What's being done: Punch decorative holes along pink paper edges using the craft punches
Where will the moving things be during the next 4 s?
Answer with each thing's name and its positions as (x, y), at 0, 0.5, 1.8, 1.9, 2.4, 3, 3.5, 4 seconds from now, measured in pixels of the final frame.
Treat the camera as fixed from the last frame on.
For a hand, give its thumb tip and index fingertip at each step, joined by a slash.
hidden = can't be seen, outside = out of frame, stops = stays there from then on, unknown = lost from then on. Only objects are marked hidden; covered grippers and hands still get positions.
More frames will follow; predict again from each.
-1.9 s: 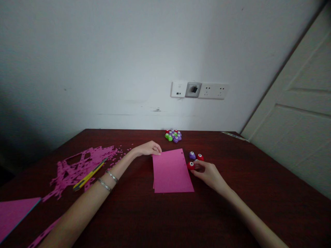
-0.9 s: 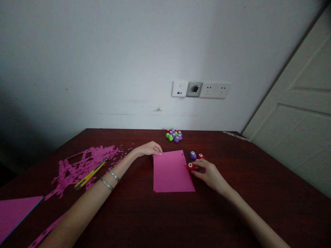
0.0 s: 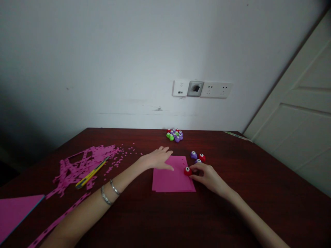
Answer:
left hand: (173, 171)/(173, 153) (173, 189)/(177, 161) (179, 158)/(175, 166) (182, 161)/(176, 168) (192, 166)/(182, 174) (193, 170)/(183, 178) (193, 171)/(182, 177) (194, 172)/(182, 176)
right hand: (191, 175)/(188, 172) (191, 175)/(188, 172) (184, 166)/(193, 178) (184, 166)/(194, 178) (184, 169)/(195, 179) (185, 171)/(195, 178) (186, 171)/(195, 177) (184, 169)/(195, 178)

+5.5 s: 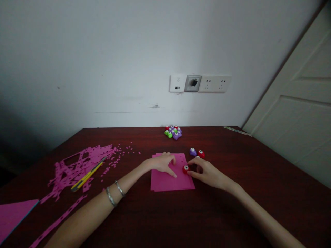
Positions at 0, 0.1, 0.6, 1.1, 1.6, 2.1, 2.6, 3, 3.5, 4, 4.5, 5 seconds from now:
red craft punch: (186, 169) (187, 169) (188, 169) (202, 168) stops
left hand: (177, 177)/(175, 166) (177, 177)/(175, 166) (178, 178)/(175, 166) (178, 179)/(174, 166) (178, 179)/(175, 167) (177, 179)/(174, 167) (174, 150)/(170, 148) (164, 133)/(164, 134) stops
right hand: (188, 172)/(187, 167) (189, 174)/(187, 168) (191, 172)/(190, 169) (203, 171)/(203, 170) (205, 173)/(204, 170) (212, 160)/(218, 166) stops

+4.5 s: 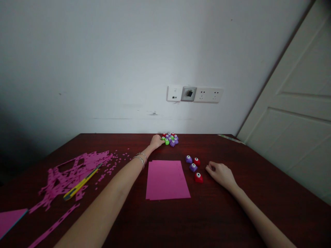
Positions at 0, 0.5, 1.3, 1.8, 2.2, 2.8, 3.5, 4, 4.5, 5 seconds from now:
green craft punch: (163, 139) (163, 138) (168, 146) (168, 151) (173, 160) (177, 165) (183, 176) (184, 176) (186, 176) (188, 176)
left hand: (164, 142)/(162, 144) (164, 140)/(161, 142) (168, 150)/(167, 148) (169, 155)/(169, 152) (173, 163)/(173, 160) (176, 169)/(178, 164) (161, 161)/(162, 157) (152, 168)/(150, 163) (152, 165)/(153, 164) (153, 160)/(153, 158)
right hand: (207, 166)/(212, 173) (208, 167)/(211, 173) (207, 167)/(211, 173) (204, 157)/(202, 155) (181, 168)/(180, 158) (181, 168)/(180, 162) (185, 181)/(185, 177) (186, 181)/(186, 177) (188, 179)/(186, 177) (189, 179)/(189, 177)

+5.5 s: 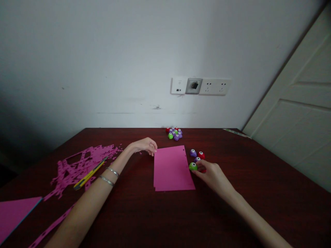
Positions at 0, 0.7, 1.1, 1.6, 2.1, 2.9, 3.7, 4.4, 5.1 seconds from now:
green craft punch: (193, 167) (192, 168) (192, 170) (190, 174) (190, 176) stops
left hand: (157, 153)/(157, 151) (157, 152)/(157, 150) (157, 151)/(157, 150) (157, 153)/(157, 152) (159, 151)/(157, 147) (178, 189)/(178, 160) (180, 188)/(179, 159) (192, 169)/(180, 176) (197, 173)/(184, 178)
right hand: (194, 170)/(194, 167) (193, 171)/(194, 169) (193, 172)/(192, 171) (191, 178)/(191, 174) (192, 179)/(190, 175) (192, 179)/(189, 176) (194, 180)/(191, 175) (187, 169)/(198, 183) (187, 172)/(199, 184)

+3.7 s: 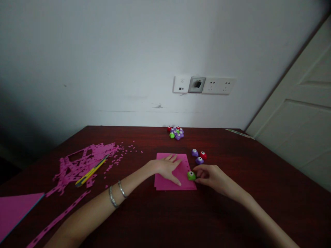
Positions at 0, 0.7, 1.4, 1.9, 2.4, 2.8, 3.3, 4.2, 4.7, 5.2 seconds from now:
left hand: (181, 188)/(180, 159) (194, 169)/(181, 176) (199, 173)/(185, 178) (198, 171)/(187, 182) (198, 172)/(186, 181) (199, 174)/(186, 180) (197, 174)/(185, 180) (180, 180)/(177, 173) (179, 179)/(177, 173) (179, 178)/(177, 173)
right hand: (195, 180)/(192, 175) (189, 169)/(199, 184) (189, 172)/(200, 184) (188, 173)/(200, 184) (189, 173)/(201, 183) (188, 173)/(200, 181) (187, 174)/(200, 183) (188, 176)/(191, 178) (190, 175)/(190, 177) (191, 181)/(189, 177)

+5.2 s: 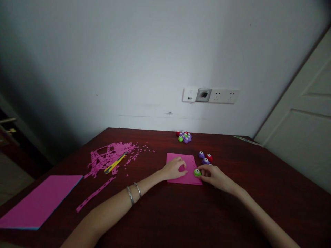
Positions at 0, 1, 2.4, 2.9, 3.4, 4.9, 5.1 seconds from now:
green craft punch: (198, 173) (211, 173) stops
green craft punch: (180, 138) (180, 138) (180, 138) (181, 138) hidden (188, 146) (188, 148)
left hand: (187, 173)/(185, 169) (187, 172)/(185, 169) (180, 142)/(179, 140) (183, 140)/(180, 139) unknown
right hand: (198, 175)/(196, 173) (212, 175)/(212, 174) (222, 160)/(226, 168) stops

